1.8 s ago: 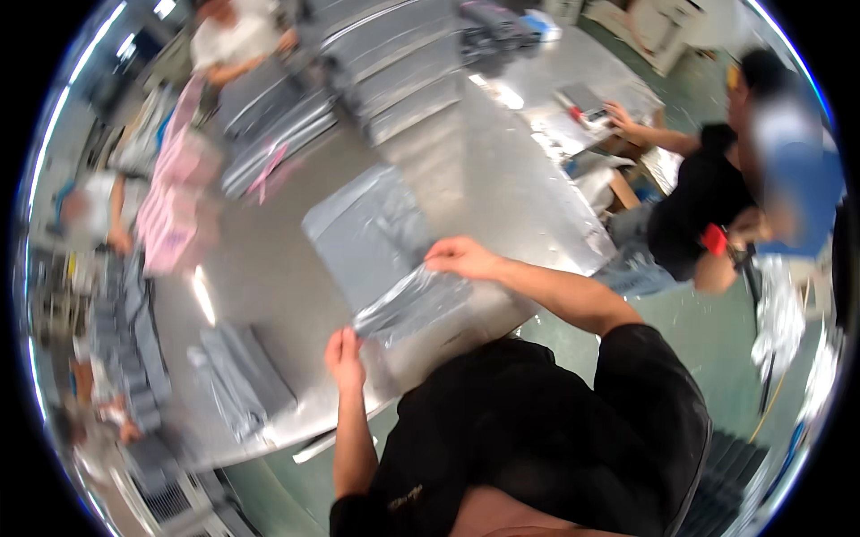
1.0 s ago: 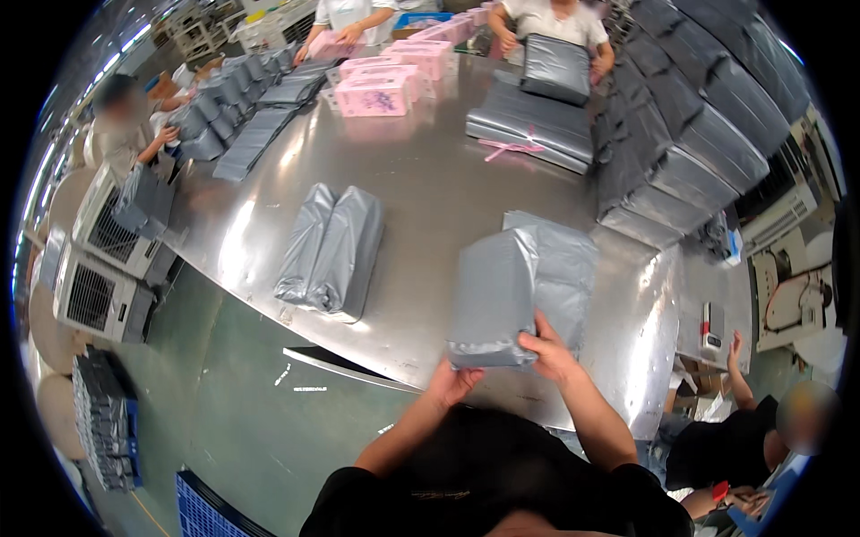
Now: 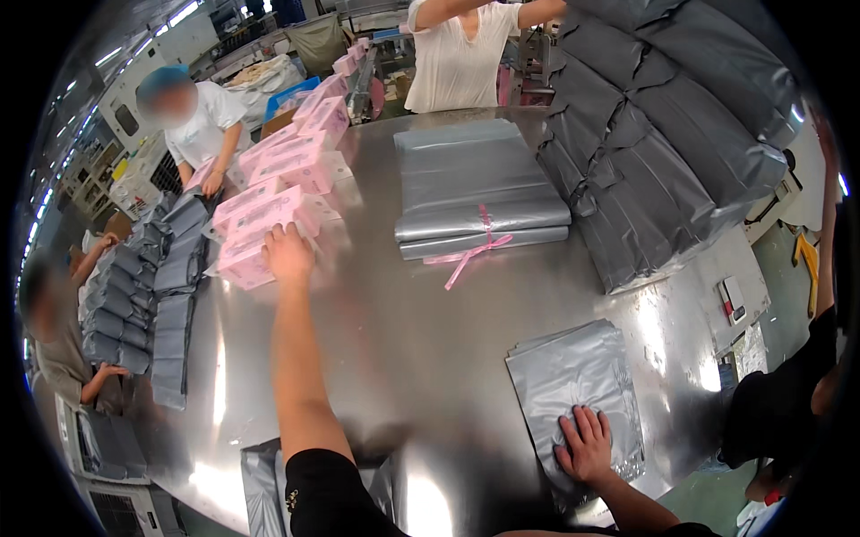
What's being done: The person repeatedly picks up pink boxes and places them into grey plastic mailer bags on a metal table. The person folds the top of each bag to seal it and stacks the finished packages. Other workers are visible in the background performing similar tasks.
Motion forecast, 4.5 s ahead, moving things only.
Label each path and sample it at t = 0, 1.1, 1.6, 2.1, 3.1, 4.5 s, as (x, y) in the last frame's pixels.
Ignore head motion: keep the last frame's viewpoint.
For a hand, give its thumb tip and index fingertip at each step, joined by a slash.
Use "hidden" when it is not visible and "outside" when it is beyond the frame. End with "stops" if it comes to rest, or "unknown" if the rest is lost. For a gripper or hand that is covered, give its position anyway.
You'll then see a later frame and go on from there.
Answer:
pink floral box: (265, 246) (611, 454) (617, 472) (642, 481) (585, 506) hidden
grey plastic mailer bag: (575, 403) (575, 403) (575, 403) (585, 412) (578, 406) (586, 432)
left hand: (299, 238)/(290, 230) (611, 531)/(603, 536) (590, 453)/(584, 432) (575, 465)/(575, 445) (544, 464)/(542, 459) (549, 501)/(542, 498)
right hand: (559, 450)/(566, 423) (656, 444)/(623, 434) (660, 474)/(639, 457) (677, 484)/(664, 456) (621, 510)/(621, 479) (606, 511)/(609, 503)

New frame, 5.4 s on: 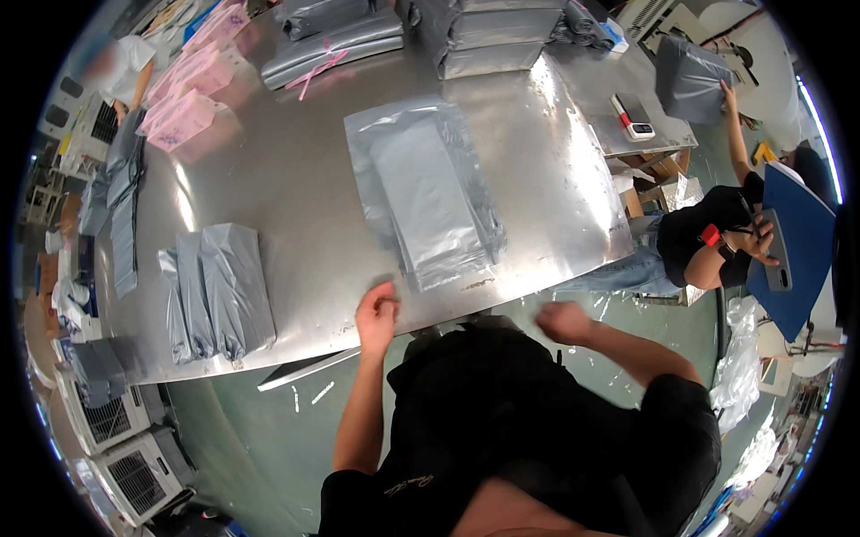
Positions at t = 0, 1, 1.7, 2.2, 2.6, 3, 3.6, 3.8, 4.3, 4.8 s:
grey plastic mailer bag: (423, 199) (416, 181) (253, 279) stops
pink floral box: (179, 121) (179, 121) (179, 121) (179, 121) (180, 105) (326, 179) (507, 216) (493, 181) (387, 183) (423, 233)
left hand: (386, 303)/(389, 284) (395, 244)/(396, 244) (353, 304)/(370, 299) (213, 115)/(215, 90) (184, 105)/(181, 105) (177, 134)/(179, 136) (380, 167)/(352, 148) (385, 221)/(370, 187) (337, 244)/(321, 214) (341, 234)/(357, 206)
right hand: (547, 333)/(547, 327) (463, 217)/(464, 206) (279, 299)/(288, 270) (400, 203)/(399, 175) (395, 202)/(395, 174) (433, 158)/(429, 136) (502, 217)/(495, 174) (482, 178)/(485, 149) (405, 179)/(408, 148) (468, 228)/(464, 200)

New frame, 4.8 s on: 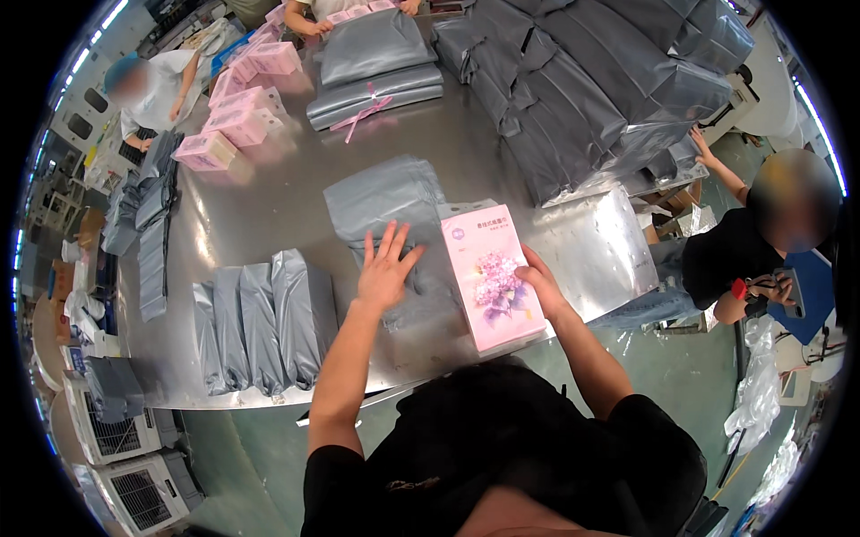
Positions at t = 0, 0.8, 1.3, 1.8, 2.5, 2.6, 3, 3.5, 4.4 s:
pink floral box: (492, 278) (457, 324) (439, 326) (439, 326) (439, 326) (439, 326) (439, 326) (439, 326) hidden
grey plastic mailer bag: (390, 228) (397, 221) (393, 219) (384, 245) (397, 227) (398, 229) (401, 222) (412, 254) (393, 242)
left hand: (397, 277)/(415, 251) (387, 294)/(385, 284) (379, 282)/(378, 279) (390, 317)/(387, 311) (382, 304)/(385, 296) (381, 304)/(381, 295) (379, 297)/(374, 293) (412, 364)/(406, 360) (412, 331)/(414, 334)
right hand: (520, 273)/(513, 247) (473, 315)/(466, 285) (462, 270)/(460, 253) (451, 275)/(450, 268) (451, 275)/(450, 266) (455, 277)/(452, 270) (451, 273)/(452, 266) (483, 333)/(483, 328) (425, 311)/(417, 305)

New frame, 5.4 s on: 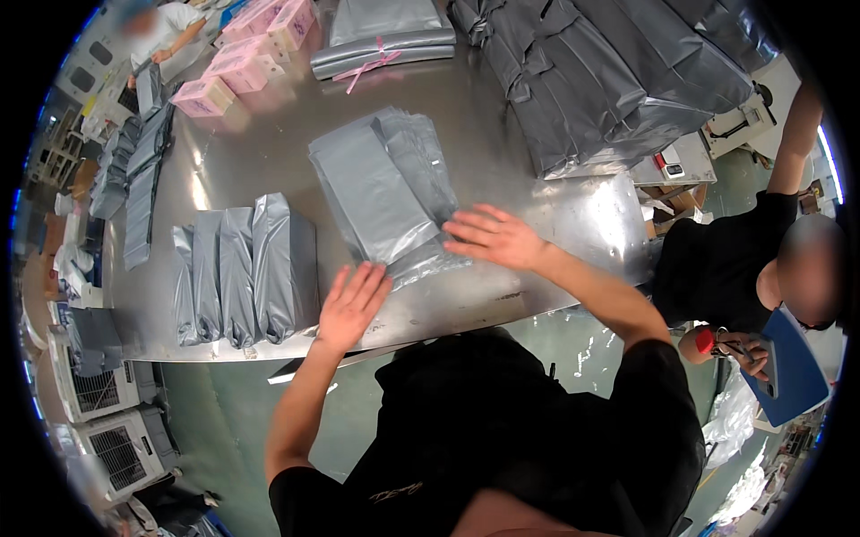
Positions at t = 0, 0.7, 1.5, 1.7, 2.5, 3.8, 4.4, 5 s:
grey plastic mailer bag: (376, 197) (379, 203) (288, 255) (258, 241) (258, 241) hidden hidden hidden
pink floral box: (239, 68) (239, 68) (239, 68) (239, 68) (245, 62) (431, 280) (435, 294) (435, 294)
grey plastic mailer bag: (423, 161) (423, 161) (423, 161) (423, 161) (423, 161) (378, 169) (382, 164) (386, 206)
left hand: (372, 299)/(383, 279) (366, 263)/(362, 260) (375, 358)/(385, 343) (257, 281)/(262, 265) (257, 71)/(258, 72) (367, 250)/(366, 238) (353, 232)/(351, 232) (379, 307)/(372, 294)
right hand: (485, 248)/(459, 241) (433, 233)/(434, 220) (293, 306)/(282, 255) (309, 262)/(301, 229) (468, 191)/(474, 171) (457, 298)/(457, 258) (425, 204)/(426, 201) (448, 299)/(447, 286)

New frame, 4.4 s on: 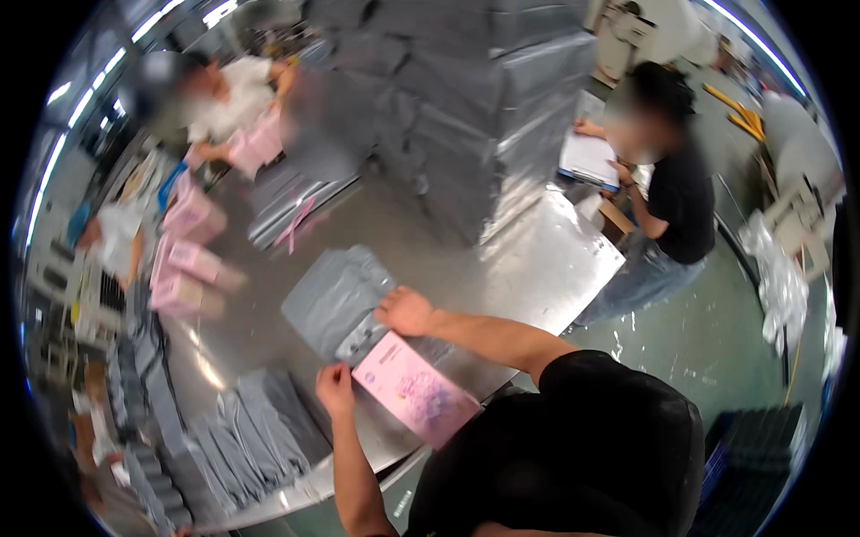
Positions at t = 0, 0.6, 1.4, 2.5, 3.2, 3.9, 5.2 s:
grey plastic mailer bag: (339, 306) (360, 338) (361, 338) (358, 340) (359, 344) (358, 361) (283, 447)
pink floral box: (198, 260) (198, 260) (198, 260) (198, 260) (198, 260) (198, 260) (187, 280)
left hand: (344, 373)/(342, 373) (398, 420)/(387, 412) (397, 412)/(395, 416) (388, 424)/(394, 412) (357, 397)/(361, 401) (368, 411)/(374, 404) (186, 281)/(187, 283)
right hand: (387, 324)/(386, 320) (448, 387)/(442, 377) (405, 402)/(403, 398) (449, 358)/(433, 362) (399, 350)/(394, 332) (375, 378)/(371, 366) (369, 320)/(361, 297)

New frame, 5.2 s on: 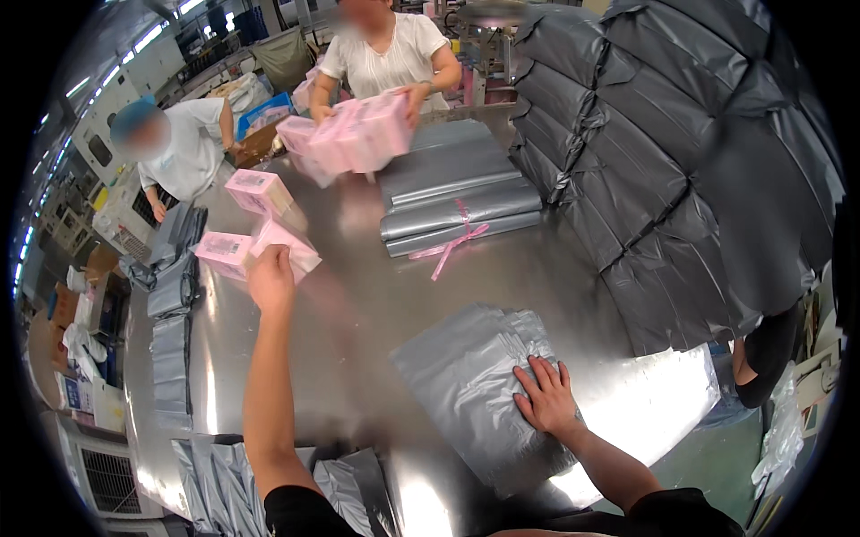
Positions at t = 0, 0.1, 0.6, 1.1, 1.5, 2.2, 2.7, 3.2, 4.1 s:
pink floral box: (285, 248) (294, 270) (525, 497) (586, 454) (541, 484) (540, 484) (540, 484) (540, 484) hidden
grey plastic mailer bag: (481, 392) (481, 392) (481, 392) (481, 392) (497, 393) (506, 381) (543, 409) (509, 402) (527, 435)
left hand: (285, 251)/(284, 253) (267, 263)/(270, 268) (427, 468)/(431, 466) (496, 452)/(486, 428) (475, 451)/(472, 438) (454, 432)/(452, 429) (487, 471)/(489, 468) (476, 461)/(468, 456) (501, 494)/(496, 496)
right hand: (518, 396)/(520, 369) (517, 393)/(519, 367) (583, 512)/(553, 453) (606, 468)/(599, 431) (568, 499)/(559, 457) (541, 417)/(538, 408) (555, 433)/(558, 428) (548, 434)/(549, 426) (521, 476)/(524, 472)

